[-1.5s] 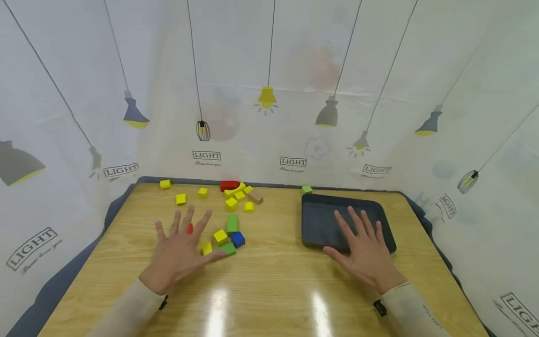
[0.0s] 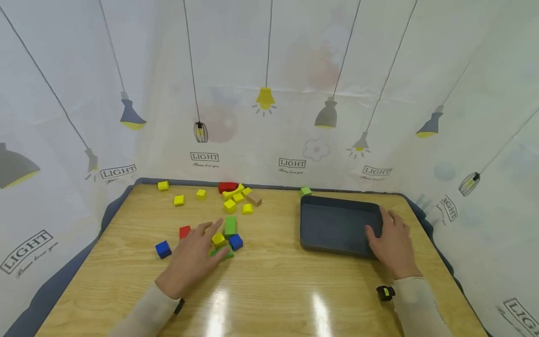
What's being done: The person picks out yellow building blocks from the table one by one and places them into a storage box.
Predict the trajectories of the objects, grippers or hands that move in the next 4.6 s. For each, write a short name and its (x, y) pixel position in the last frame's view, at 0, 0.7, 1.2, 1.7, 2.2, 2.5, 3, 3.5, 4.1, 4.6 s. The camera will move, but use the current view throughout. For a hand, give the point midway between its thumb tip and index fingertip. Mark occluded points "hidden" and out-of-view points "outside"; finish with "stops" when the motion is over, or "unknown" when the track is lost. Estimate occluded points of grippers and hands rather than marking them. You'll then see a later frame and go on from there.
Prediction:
dark gray tray: (344, 226) (344, 227) (329, 229) (321, 230) stops
yellow cube block: (219, 240) (219, 240) (219, 240) (218, 238) (219, 238) (217, 235) (239, 225) (276, 226) (300, 236) (301, 241)
left hand: (230, 230) (232, 228) (230, 230) (228, 234) (227, 235) (226, 232) (245, 222) (281, 223) (304, 234) (298, 233)
right hand: (370, 214) (383, 224) (367, 223) (358, 223) stops

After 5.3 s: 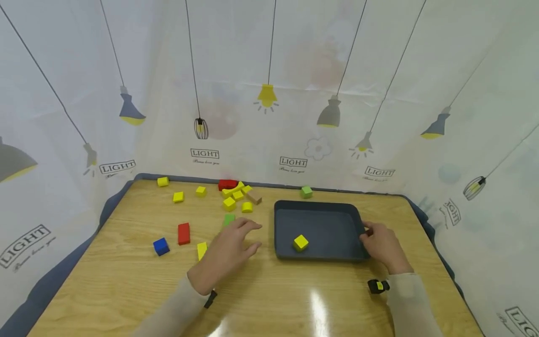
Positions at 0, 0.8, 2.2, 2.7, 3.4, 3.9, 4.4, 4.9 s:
yellow rectangular block: (202, 251) (204, 252) (236, 236) (266, 231) (284, 233) (290, 241) stops
left hand: (262, 232) (218, 246) (245, 233) (273, 230) (290, 231) (292, 232) (280, 222) (256, 207)

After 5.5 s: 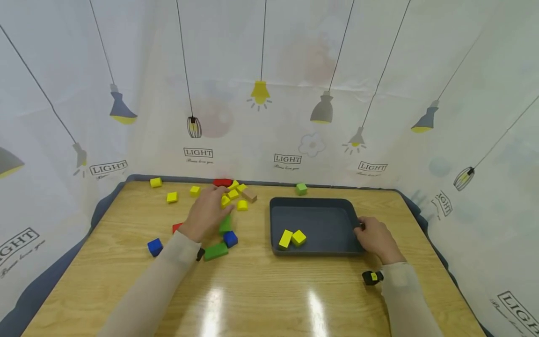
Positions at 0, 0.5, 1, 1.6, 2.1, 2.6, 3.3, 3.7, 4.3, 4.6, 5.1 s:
yellow cube block: (225, 200) (230, 202) (231, 205) (236, 203) (250, 201) (274, 208) (322, 236) (326, 242) stops
left hand: (234, 198) (238, 199) (236, 205) (241, 202) (256, 202) (279, 208) (323, 233) (324, 232) (303, 218) (290, 210) (267, 203)

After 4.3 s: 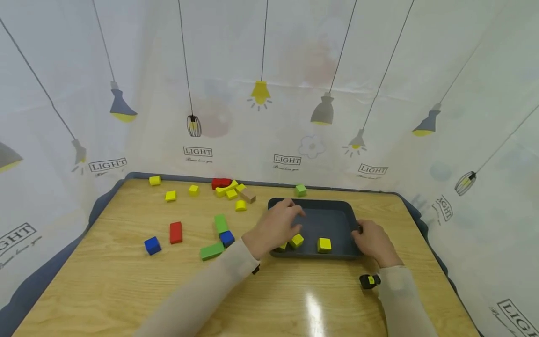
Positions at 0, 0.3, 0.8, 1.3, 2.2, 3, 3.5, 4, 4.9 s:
yellow half-round block: (241, 205) (241, 205) (243, 205) (245, 205) (243, 209) (244, 208) (248, 208) (254, 204) (277, 206)
left hand: (302, 220) (288, 211) (266, 203) (254, 203) (247, 208) (248, 207) (252, 208) (258, 205) (280, 207)

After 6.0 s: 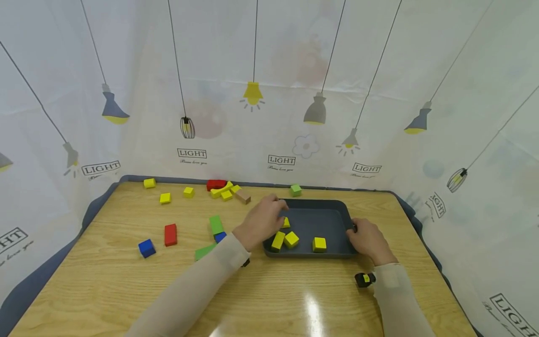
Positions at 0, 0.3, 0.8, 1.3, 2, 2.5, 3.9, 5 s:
yellow arch block: (221, 190) (221, 190) (221, 190) (221, 190) (223, 191) (222, 195) (230, 194) (268, 203)
left hand: (286, 213) (280, 210) (258, 202) (232, 195) (223, 197) (223, 199) (231, 197) (267, 208)

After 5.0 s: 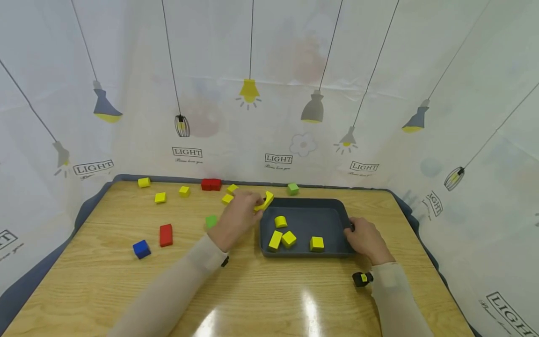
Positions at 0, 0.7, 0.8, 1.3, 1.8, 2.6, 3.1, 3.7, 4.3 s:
yellow arch block: (264, 202) (272, 207) (272, 207) (271, 215) stops
left hand: (264, 207) (275, 211) (275, 212) (274, 211) (261, 203) (237, 199) (232, 199) (235, 204) (238, 205)

